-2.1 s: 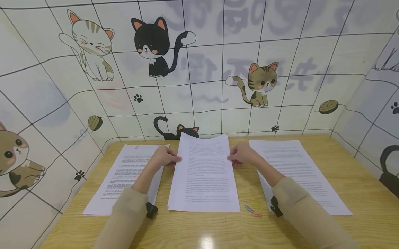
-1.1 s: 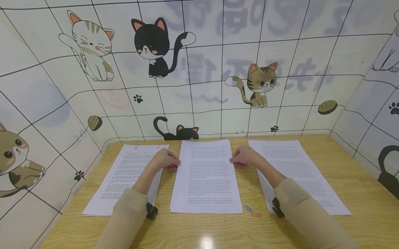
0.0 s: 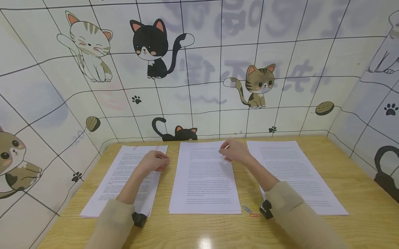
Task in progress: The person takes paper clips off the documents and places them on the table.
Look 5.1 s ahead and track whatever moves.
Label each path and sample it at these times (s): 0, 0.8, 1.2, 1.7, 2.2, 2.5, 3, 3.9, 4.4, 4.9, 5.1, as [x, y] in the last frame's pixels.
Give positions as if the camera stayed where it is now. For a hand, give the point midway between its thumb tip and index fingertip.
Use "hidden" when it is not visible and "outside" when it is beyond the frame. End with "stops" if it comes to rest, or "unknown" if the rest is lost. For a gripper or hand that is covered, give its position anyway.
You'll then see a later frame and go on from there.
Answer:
stack of printed papers: [126, 178] [126, 178] [126, 178] [126, 178] [126, 178] [130, 180] [130, 182] [134, 180] [135, 175] [138, 175] [143, 172]
pink paper clip: [156, 148] [156, 148] [156, 148] [156, 148] [156, 148] [156, 148] [157, 151] [160, 142] [158, 134] [166, 135] [168, 130]
pink paper clip: [135, 148] [135, 148] [135, 148] [135, 148] [135, 148] [134, 149] [133, 151] [135, 142] [132, 133] [141, 132] [141, 128]
left hand: [171, 161] [153, 161] [141, 163] [125, 163] [114, 166] [113, 170] [115, 171] [118, 166] [115, 158] [121, 153] [123, 152]
right hand: [223, 151] [196, 156] [183, 163] [172, 168] [165, 171] [166, 171] [165, 172] [165, 169] [169, 161] [168, 164] [173, 163]

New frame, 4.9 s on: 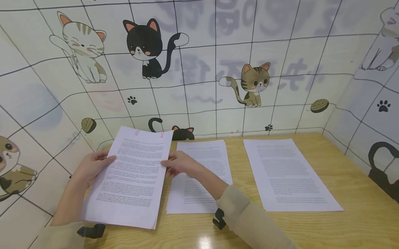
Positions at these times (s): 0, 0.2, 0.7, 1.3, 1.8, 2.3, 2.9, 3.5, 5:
stack of printed papers: [132, 176] [137, 173] [149, 166] [169, 164] [184, 165] [194, 167] [195, 165] [196, 169] [197, 174]
pink paper clip: [162, 135] [164, 131] [174, 121] [189, 118] [199, 117] [209, 118] [216, 118] [224, 129] [228, 134]
pink paper clip: [137, 133] [137, 129] [144, 120] [157, 117] [167, 119] [176, 120] [181, 119] [187, 124] [191, 129]
left hand: [117, 154] [119, 153] [128, 150] [145, 152] [159, 155] [169, 158] [170, 157] [172, 158] [172, 161]
right hand: [164, 165] [169, 163] [182, 157] [201, 154] [219, 156] [224, 156] [229, 145] [235, 129] [233, 130]

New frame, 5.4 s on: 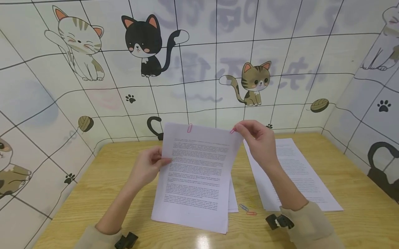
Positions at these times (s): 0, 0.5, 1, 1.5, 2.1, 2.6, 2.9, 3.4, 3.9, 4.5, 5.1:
pink paper clip: [233, 131] [242, 127] [244, 135] [241, 153] [240, 177] [242, 192] [244, 196] stops
pink paper clip: [190, 128] [186, 126] [184, 124] stops
right hand: [239, 127] [247, 124] [249, 132] [245, 155] [244, 179] [246, 191] [246, 195] [248, 192] [250, 174] [251, 152] [238, 141]

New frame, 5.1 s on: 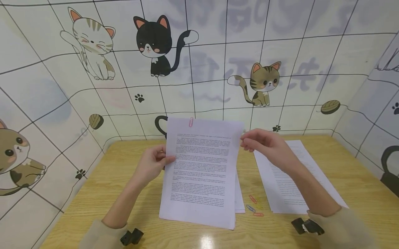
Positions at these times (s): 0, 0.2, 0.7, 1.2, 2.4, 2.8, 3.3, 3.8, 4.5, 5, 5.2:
pink paper clip: [191, 122] [191, 122] [192, 123] [193, 123] [195, 125] [196, 125] [202, 119] [214, 119] [233, 130] [243, 140] [246, 145]
right hand: [246, 142] [243, 139] [233, 129] [220, 120] [199, 121] [200, 120] [206, 114] [218, 114] [235, 128] [246, 139] [248, 145]

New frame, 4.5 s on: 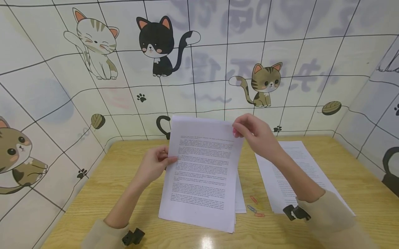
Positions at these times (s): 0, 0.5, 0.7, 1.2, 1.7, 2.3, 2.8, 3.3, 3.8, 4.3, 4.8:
pink paper clip: [234, 130] [244, 139] [247, 144] [252, 161] [255, 178] [257, 199] [258, 205] stops
right hand: [237, 127] [248, 139] [250, 145] [255, 163] [258, 180] [259, 199] [260, 206] [260, 203] [260, 180] [258, 155] [244, 151]

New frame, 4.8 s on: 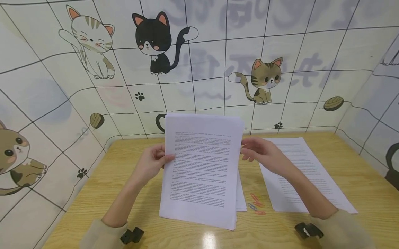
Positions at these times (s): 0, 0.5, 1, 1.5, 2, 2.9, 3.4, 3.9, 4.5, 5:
stack of printed papers: [201, 169] [201, 167] [200, 166] [197, 161] [192, 157] [170, 152] [165, 153] [158, 155] [147, 158] [140, 164]
left hand: [176, 156] [176, 155] [175, 155] [170, 152] [166, 147] [146, 141] [143, 141] [137, 145] [129, 147] [123, 151]
right hand: [244, 149] [237, 151] [235, 160] [233, 156] [228, 149] [204, 146] [196, 145] [189, 149] [178, 153] [173, 160]

